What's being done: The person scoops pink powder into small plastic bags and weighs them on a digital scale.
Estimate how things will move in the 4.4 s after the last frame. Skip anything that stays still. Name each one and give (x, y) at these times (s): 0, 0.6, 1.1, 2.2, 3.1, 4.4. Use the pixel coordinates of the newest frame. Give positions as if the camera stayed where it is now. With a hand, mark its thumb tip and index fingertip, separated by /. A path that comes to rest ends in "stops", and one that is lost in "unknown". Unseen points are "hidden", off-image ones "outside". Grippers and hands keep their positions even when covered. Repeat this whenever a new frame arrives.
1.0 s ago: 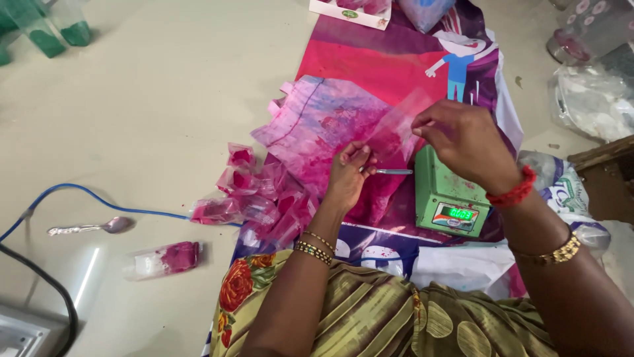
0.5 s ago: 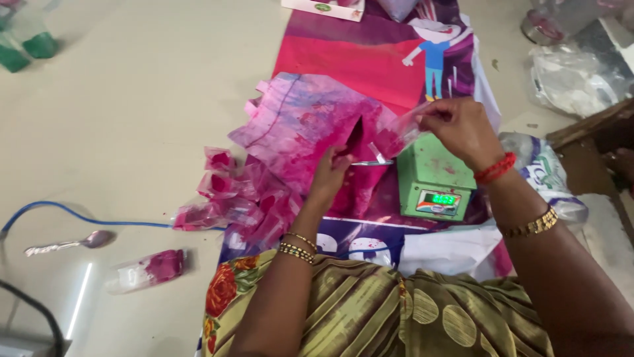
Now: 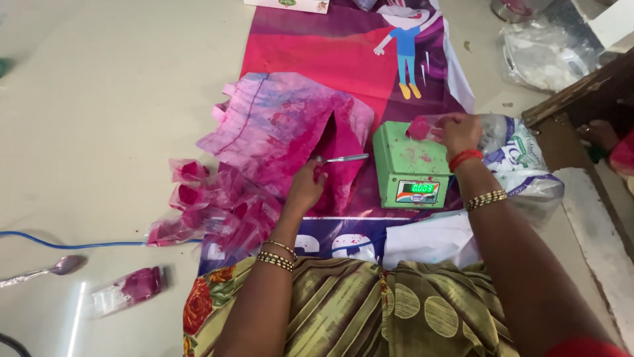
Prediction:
metal spoon with plain handle: (340, 160) (340, 160) (340, 160) (339, 152) (330, 165) (456, 185)
left hand: (326, 173)/(320, 163) (325, 179)/(319, 166) (329, 178)/(319, 169) (323, 203)/(320, 195) (330, 205)/(321, 198) (328, 206)/(322, 198)
right hand: (444, 120)/(437, 118) (451, 159)/(447, 156) (496, 189)/(498, 179) (356, 156)/(354, 148) (349, 161)/(342, 157) (493, 208)/(485, 203)

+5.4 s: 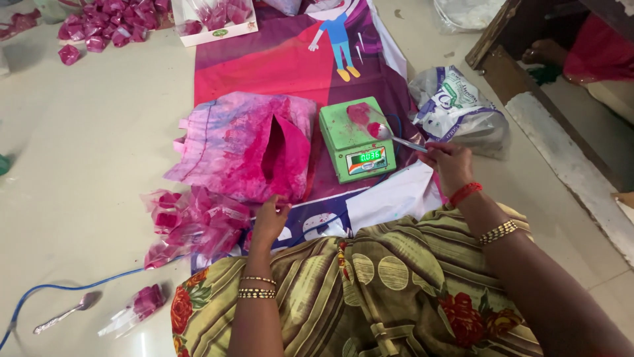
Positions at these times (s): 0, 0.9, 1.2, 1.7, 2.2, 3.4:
metal spoon with plain handle: (401, 141) (391, 129) (402, 135) (392, 143) (318, 173) (296, 182)
left hand: (289, 205)/(285, 201) (289, 205)/(284, 200) (289, 205)/(285, 200) (290, 205)/(286, 199) (294, 208)/(288, 198) (308, 193)/(308, 202)
right hand: (431, 149)/(427, 146) (411, 140)/(407, 132) (434, 148)/(430, 144) (434, 158)/(428, 155) (351, 178)/(345, 174) (330, 202)/(322, 198)

